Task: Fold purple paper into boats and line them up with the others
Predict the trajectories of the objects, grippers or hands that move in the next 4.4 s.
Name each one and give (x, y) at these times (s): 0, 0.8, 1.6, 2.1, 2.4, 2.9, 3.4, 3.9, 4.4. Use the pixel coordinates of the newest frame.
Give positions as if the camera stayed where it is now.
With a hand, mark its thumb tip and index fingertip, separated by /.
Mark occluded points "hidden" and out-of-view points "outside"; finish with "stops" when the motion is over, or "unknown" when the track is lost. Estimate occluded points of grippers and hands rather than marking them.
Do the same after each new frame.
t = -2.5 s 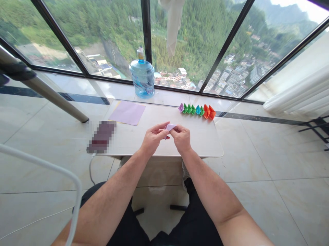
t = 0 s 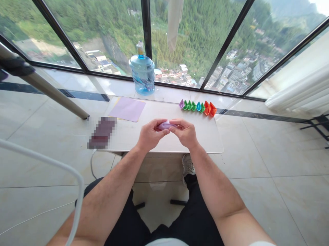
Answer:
purple paper boat: (166, 126) (167, 127) (171, 121) (171, 121) (171, 121) (171, 121) (166, 120) (173, 126) (173, 127)
left hand: (171, 131)/(167, 121) (169, 128)/(166, 124) (167, 124)/(165, 121) (167, 125)/(166, 122) (166, 125)/(164, 121) (166, 125)/(164, 121) (161, 122)/(160, 119) (169, 126)/(167, 122) (168, 127)/(167, 123)

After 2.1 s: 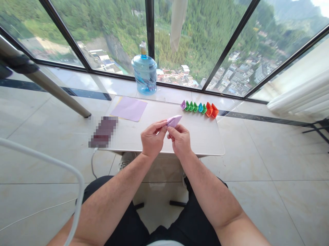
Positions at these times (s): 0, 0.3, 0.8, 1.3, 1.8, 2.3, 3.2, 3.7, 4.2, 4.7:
purple paper boat: (173, 122) (173, 121) (173, 122) (168, 120) (174, 127) (175, 127) (174, 127) (172, 125) (170, 126) (169, 127)
left hand: (169, 126)/(168, 123) (168, 125)/(166, 122) (168, 125)/(166, 122) (163, 122)/(162, 120) (171, 127)/(169, 122) (170, 127)/(168, 124) (169, 127)/(166, 126) (168, 126)/(166, 124) (171, 128)/(168, 124) (171, 127)/(168, 127)

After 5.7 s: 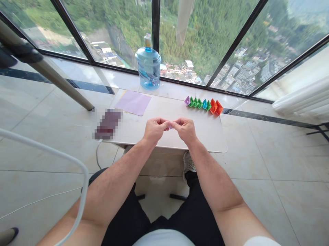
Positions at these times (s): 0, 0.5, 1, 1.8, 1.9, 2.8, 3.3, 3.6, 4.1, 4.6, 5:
left hand: (173, 122)/(169, 124) (171, 122)/(167, 124) (171, 121)/(169, 118) (176, 122)/(171, 122) (174, 121)/(170, 119) (172, 120)/(171, 118) (172, 116)/(170, 114) (172, 117)/(171, 114) (174, 118)/(173, 116) (176, 122)/(175, 114) (175, 119)/(174, 114)
right hand: (170, 122)/(171, 126) (174, 123)/(174, 127) (177, 122)/(177, 122) (173, 121)/(172, 123) (173, 120)/(173, 121) (172, 119)/(174, 123) (173, 119)/(174, 120) (175, 122)/(172, 122) (170, 123)/(172, 123) (174, 121)/(175, 124) (173, 122)/(171, 124)

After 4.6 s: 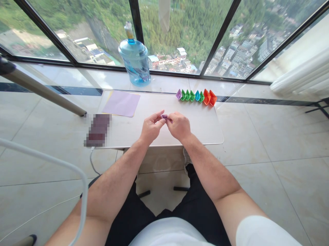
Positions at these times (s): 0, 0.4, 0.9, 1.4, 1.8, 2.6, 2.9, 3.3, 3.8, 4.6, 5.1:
purple paper boat: (164, 118) (163, 117) (164, 117) (163, 117) (163, 118) (164, 116) (165, 116) (163, 117) (163, 118) (161, 118) (157, 117)
left hand: (167, 119)/(165, 111) (166, 117)/(165, 111) (167, 118)/(166, 112) (168, 119)/(167, 113) (165, 117)/(164, 114) (167, 118)/(167, 115) (167, 119)/(167, 116) (165, 117)/(165, 114) (163, 116)/(164, 113) (161, 115)/(162, 112) (155, 113)/(156, 111)
right hand: (166, 118)/(167, 121) (165, 119)/(164, 122) (165, 119)/(164, 123) (165, 120)/(165, 125) (165, 121)/(164, 123) (165, 118)/(166, 121) (166, 117)/(166, 123) (165, 119)/(165, 122) (165, 121)/(165, 125) (164, 122)/(163, 124) (161, 125)/(160, 127)

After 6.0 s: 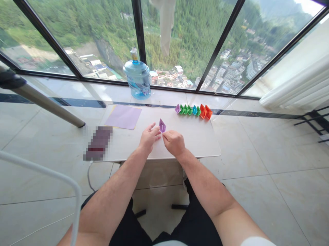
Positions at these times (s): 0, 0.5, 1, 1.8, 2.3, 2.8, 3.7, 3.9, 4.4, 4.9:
purple paper boat: (162, 126) (171, 111) stops
left hand: (161, 127)/(157, 123) (163, 130)/(162, 128) (163, 131)/(162, 129) (163, 130)/(162, 128) (163, 130)/(162, 129) (163, 131)/(162, 128) (141, 133)/(138, 130) (142, 133)/(138, 130) (143, 133)/(138, 128) (144, 132)/(138, 132)
right hand: (164, 135)/(164, 139) (172, 117)/(171, 119) (172, 115)/(172, 116) (172, 115)/(172, 117) (173, 114)/(172, 115) (173, 115)/(173, 116) (132, 117)/(135, 110) (132, 119)/(135, 114) (132, 118)/(131, 116) (135, 108)/(142, 105)

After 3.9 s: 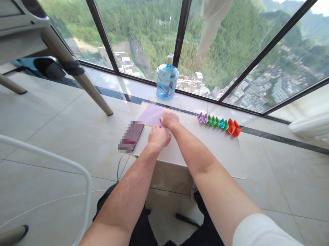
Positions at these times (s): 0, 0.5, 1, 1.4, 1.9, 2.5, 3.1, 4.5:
purple paper sheet: (153, 116) (153, 113) (157, 114) (156, 116) (161, 112) (193, 139) (194, 131) (195, 132)
left hand: (169, 134)/(165, 131) (170, 135)/(165, 129) (171, 134)/(165, 132) (172, 134)/(166, 132) (171, 130)/(166, 125) (186, 134)/(180, 134) (186, 132)/(180, 132) (186, 129)/(179, 124)
right hand: (161, 118)/(163, 115) (162, 118)/(160, 115) (167, 109)/(172, 107) (167, 113)/(168, 114) (171, 111)/(170, 114) (202, 138)/(203, 141) (207, 143)/(205, 131) (205, 137)/(206, 139)

